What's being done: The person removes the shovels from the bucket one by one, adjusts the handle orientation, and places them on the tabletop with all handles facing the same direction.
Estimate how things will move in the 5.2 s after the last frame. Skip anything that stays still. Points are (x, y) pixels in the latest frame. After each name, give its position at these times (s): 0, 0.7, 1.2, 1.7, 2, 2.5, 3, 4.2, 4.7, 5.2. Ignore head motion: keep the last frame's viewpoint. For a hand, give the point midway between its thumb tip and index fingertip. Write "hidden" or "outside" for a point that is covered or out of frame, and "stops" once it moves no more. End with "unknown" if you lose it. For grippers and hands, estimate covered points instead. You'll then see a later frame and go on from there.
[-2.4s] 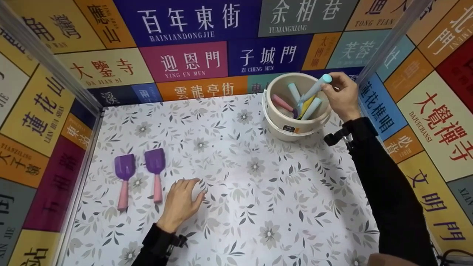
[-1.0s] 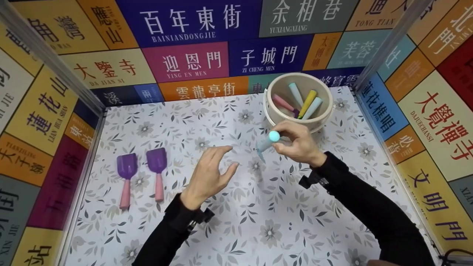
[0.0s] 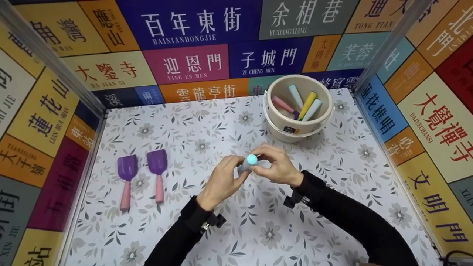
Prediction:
light blue toy shovel with pointed blade: (247, 165) (239, 163) (231, 160) (233, 161) (234, 162) (244, 155) (250, 156) (244, 165) (244, 165) (234, 163)
left hand: (252, 163) (244, 158) (233, 157) (235, 159) (235, 160) (226, 156) (235, 162) (243, 167) (242, 169) (234, 167)
right hand: (255, 158) (263, 149) (261, 149) (252, 154) (250, 156) (264, 145) (276, 136) (265, 147) (263, 148) (273, 142)

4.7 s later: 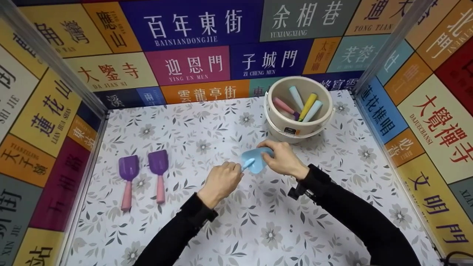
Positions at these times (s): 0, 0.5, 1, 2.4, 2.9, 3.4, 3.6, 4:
light blue toy shovel with pointed blade: (245, 166) (235, 163) (204, 153) (186, 167) stops
left hand: (243, 170) (235, 167) (209, 159) (193, 171) (193, 172) (193, 171) (193, 171) (194, 167)
right hand: (264, 148) (274, 142) (294, 157) (311, 170) stops

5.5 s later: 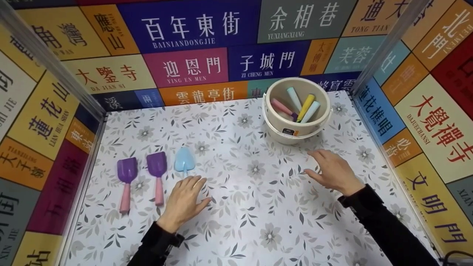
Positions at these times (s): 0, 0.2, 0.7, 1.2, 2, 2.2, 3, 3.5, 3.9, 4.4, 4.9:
light blue toy shovel with flat-tipped blade: (309, 114) (309, 114) (309, 114) (304, 119) (302, 120) hidden hidden hidden (310, 117) (324, 110) (322, 121)
right hand: (311, 158) (316, 140) (312, 99) (311, 108) (311, 114) (310, 115) (306, 113) unknown

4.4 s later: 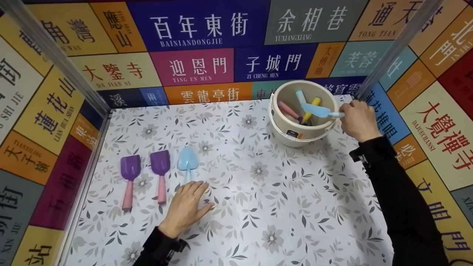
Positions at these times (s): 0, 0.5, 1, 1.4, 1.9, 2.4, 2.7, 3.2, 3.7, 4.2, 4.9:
light blue toy shovel with flat-tipped blade: (330, 114) (327, 124) (305, 134) (272, 151) (254, 160) (251, 161) (246, 158) (244, 164) (244, 163) (245, 161) (240, 142)
left hand: (215, 190) (212, 188) (218, 171) (233, 156) (240, 154) (238, 157) (231, 152) (231, 155) (230, 155) (229, 152) (232, 146)
right hand: (347, 112) (344, 124) (323, 133) (290, 146) (272, 154) (268, 155) (271, 156) (270, 169) (267, 171) (268, 168) (263, 156)

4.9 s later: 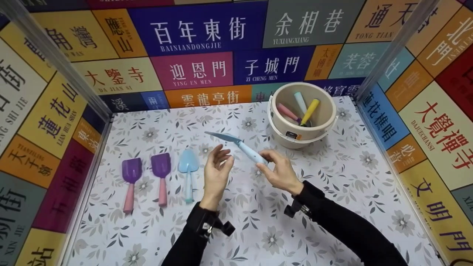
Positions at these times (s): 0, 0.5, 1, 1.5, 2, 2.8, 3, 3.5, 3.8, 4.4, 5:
light blue toy shovel with flat-tipped blade: (239, 144) (230, 150) (228, 152) (230, 153) (220, 147) (217, 165) (216, 169) stops
left hand: (231, 148) (245, 154) (245, 156) (244, 155) (232, 153) (226, 173) (225, 176) stops
right hand: (262, 157) (253, 163) (251, 166) (252, 165) (281, 165) (308, 172) (310, 173) stops

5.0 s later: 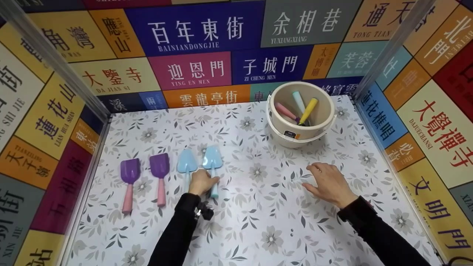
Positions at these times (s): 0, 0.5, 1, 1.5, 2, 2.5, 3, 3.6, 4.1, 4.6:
left hand: (220, 177) (220, 177) (219, 171) (215, 169) (211, 178) (208, 185) (203, 186) stops
right hand: (310, 173) (310, 173) (311, 173) (310, 172) (310, 172) (310, 170) (312, 149) (296, 99) (288, 99) (286, 101)

